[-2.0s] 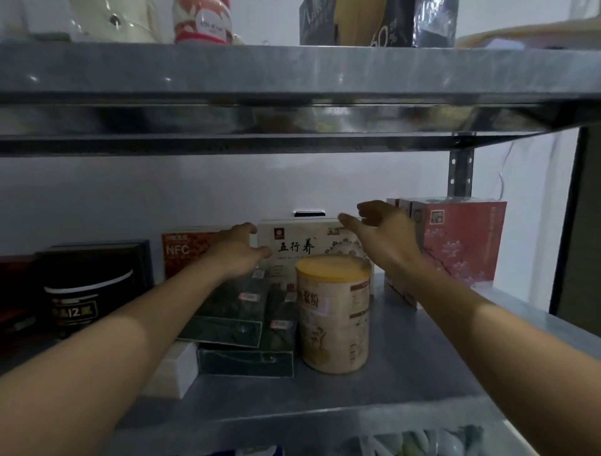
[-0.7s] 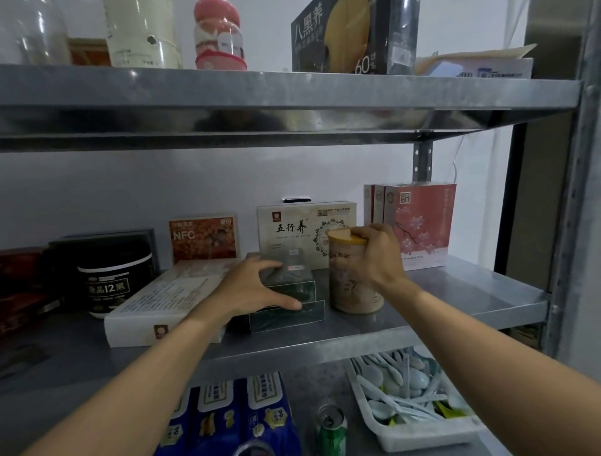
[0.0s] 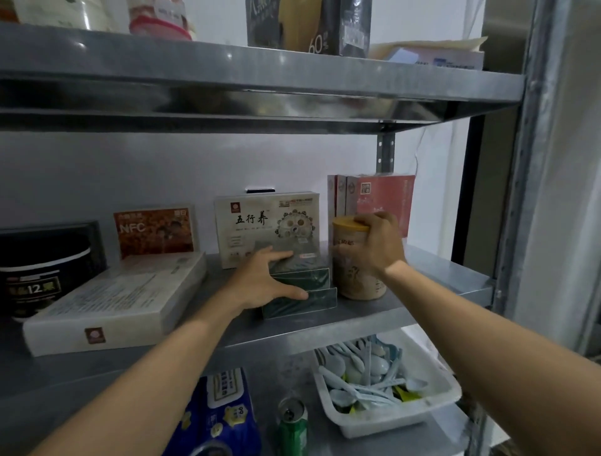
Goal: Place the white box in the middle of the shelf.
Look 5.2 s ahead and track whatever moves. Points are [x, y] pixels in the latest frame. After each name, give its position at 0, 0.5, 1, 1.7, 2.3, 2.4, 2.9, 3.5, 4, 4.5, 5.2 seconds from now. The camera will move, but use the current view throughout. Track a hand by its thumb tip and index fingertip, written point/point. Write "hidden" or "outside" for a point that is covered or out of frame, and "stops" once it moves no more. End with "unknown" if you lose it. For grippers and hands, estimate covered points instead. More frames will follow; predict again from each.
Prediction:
beige can with yellow lid: [357, 260] [394, 254] [401, 253] [403, 252] [404, 245] stops
dark green box: [299, 266] [342, 261] [356, 259] [356, 259] [341, 260] stops
dark green box: [300, 299] [345, 293] [357, 293] [357, 291] [347, 292] stops
white box with round emblem: [120, 303] [120, 303] [120, 303] [120, 303] [120, 303] [120, 303] [148, 295] [143, 268] [160, 268] [168, 268] [175, 245]
left hand: [308, 296]/[293, 249] [354, 290]/[336, 245] [369, 288]/[346, 243] [367, 271]/[335, 240] [206, 262]/[193, 239] [177, 271]/[167, 246] [124, 333]/[132, 284] [72, 258]/[91, 266] [58, 258]/[96, 254] [109, 291]/[98, 260] [62, 268]/[84, 243]
right hand: [336, 243]/[354, 216] [374, 235]/[391, 212] [381, 236]/[403, 211] [374, 226]/[391, 211] [228, 259]/[240, 226] [199, 271]/[214, 237] [136, 291]/[165, 281] [90, 228]/[119, 211] [140, 262]/[196, 223] [148, 261]/[220, 236] [164, 238]/[200, 222]

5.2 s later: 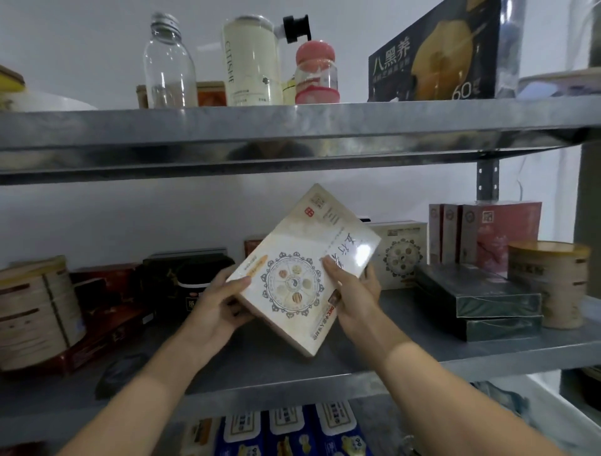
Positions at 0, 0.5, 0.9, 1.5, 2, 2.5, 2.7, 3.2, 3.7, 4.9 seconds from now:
white box with round emblem: [305, 270] [291, 271] [285, 269] [298, 292] [323, 267] [360, 239] [367, 238] [377, 236] [374, 235] [332, 274]
left hand: [259, 286]/[256, 266] [261, 261]/[228, 209] [239, 265]/[205, 196] [266, 307]/[227, 245] [293, 282]/[254, 226] [334, 252]/[299, 202] [341, 251]/[307, 203] [354, 248]/[319, 202] [349, 242]/[317, 197] [306, 282]/[280, 240]
right hand: [319, 264]/[340, 250] [300, 256]/[314, 215] [283, 258]/[267, 206] [303, 282]/[313, 230] [336, 254]/[357, 214] [373, 226]/[393, 191] [378, 225]/[398, 191] [388, 224]/[405, 192] [388, 222]/[405, 192] [398, 285]/[400, 267]

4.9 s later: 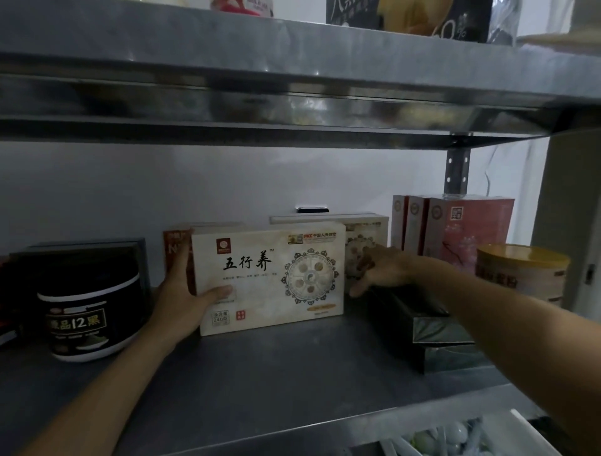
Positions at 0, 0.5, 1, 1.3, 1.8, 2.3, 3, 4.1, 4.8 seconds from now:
white box with round emblem: [269, 278] [268, 278] [268, 279] [268, 280] [288, 275] [317, 267] [334, 264] [331, 265] [353, 276]
left hand: [232, 289]/[200, 234] [231, 289]/[196, 233] [231, 291]/[199, 233] [232, 291]/[199, 234] [244, 279]/[223, 230] [272, 270]/[257, 229] [294, 267]/[272, 222] [290, 273]/[275, 234] [375, 349]/[358, 304]
right hand: [349, 294]/[354, 270] [368, 301]/[368, 276] [346, 277]/[348, 270] [348, 285]/[350, 273] [337, 237]/[343, 230] [360, 235]/[363, 228] [383, 221]/[386, 222] [383, 240]/[396, 234] [440, 387]/[437, 295]

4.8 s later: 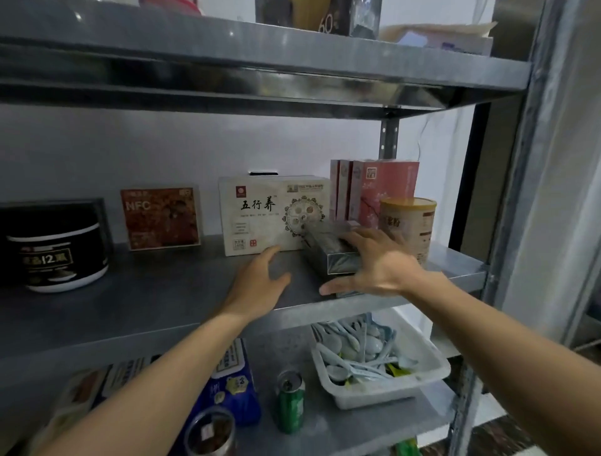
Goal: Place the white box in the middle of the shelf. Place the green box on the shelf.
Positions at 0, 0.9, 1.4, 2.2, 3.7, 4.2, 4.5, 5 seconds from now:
dark green box: [333, 246] [362, 217] [360, 220] [332, 215] [179, 250] [175, 264] [207, 257] [296, 244]
dark green box: [331, 273] [351, 274] [338, 274] [244, 245] outside outside outside [142, 265]
left hand: [289, 271]/[281, 241] [339, 280]/[332, 238] [342, 300]/[334, 245] [226, 242]/[225, 233] outside outside outside [117, 272]/[106, 242]
right hand: [321, 284]/[338, 231] [372, 238]/[385, 214] [371, 232]/[383, 210] [342, 221]/[354, 202] [169, 247]/[181, 233] [132, 269]/[152, 246] [156, 262]/[167, 245] [278, 247]/[284, 228]

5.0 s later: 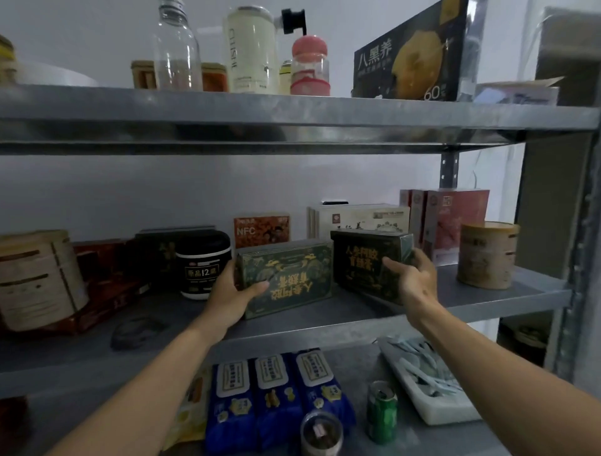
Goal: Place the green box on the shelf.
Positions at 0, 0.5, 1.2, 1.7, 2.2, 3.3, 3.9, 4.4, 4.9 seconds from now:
dark green box: [371, 265] [399, 266] [422, 261] [422, 261] [422, 261] hidden hidden hidden hidden
dark green box: [285, 276] [338, 267] stops
black jar with white rim: [203, 265] [203, 265] [203, 265] [203, 265] [196, 264] [254, 257] stops
beige can with yellow lid: [39, 280] [39, 280] [39, 280] [39, 280] [39, 280] [39, 280] [39, 280] [18, 282] outside
red box with gold deer: [105, 303] [105, 303] [105, 303] [105, 303] [105, 303] [105, 303] [105, 303] [105, 303] [75, 312]
left hand: [268, 281]/[253, 259] [322, 271]/[304, 250] [285, 249]/[274, 234] [170, 268]/[156, 245] [150, 295]/[150, 265] [106, 305]/[128, 286] [90, 288]/[93, 268] [55, 286]/outside [37, 290]/outside
right hand: [390, 263]/[392, 247] [411, 264]/[417, 251] [351, 239]/[372, 202] [216, 264]/[230, 222] [164, 274]/[221, 231] [232, 264]/[271, 225] [159, 286]/[183, 249] [81, 284]/[118, 276] [56, 303]/[96, 287]

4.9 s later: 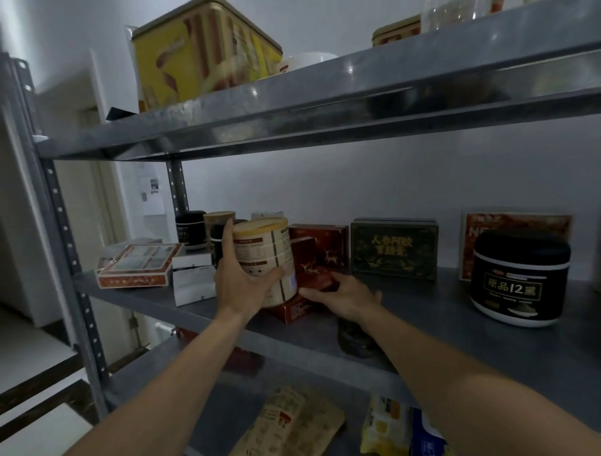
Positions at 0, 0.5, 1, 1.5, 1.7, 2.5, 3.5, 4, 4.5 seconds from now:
beige can with yellow lid: [263, 261] [235, 239] [179, 249] [187, 252] stops
red box with gold deer: [308, 293] [297, 276] [295, 259] [290, 256] [291, 257] [301, 271] [314, 286] [356, 290] [373, 289]
red box with gold deer: [304, 256] [304, 256] [304, 256] [304, 256] [304, 256] hidden [266, 266] [309, 267] [318, 273]
left hand: [289, 270]/[233, 218] [257, 244]/[203, 192] [204, 251]/[150, 207] [211, 255]/[168, 215] [208, 258]/[163, 215] [292, 260]/[279, 209] [261, 271]/[250, 244] [306, 275]/[301, 245] [294, 262]/[293, 249]
right hand: [299, 284]/[322, 272] [302, 268]/[346, 245] [305, 239]/[323, 220] [307, 238]/[316, 217] [303, 237]/[319, 216] [298, 246]/[296, 222] [339, 287]/[349, 265] [380, 293]/[393, 266] [397, 291]/[408, 267]

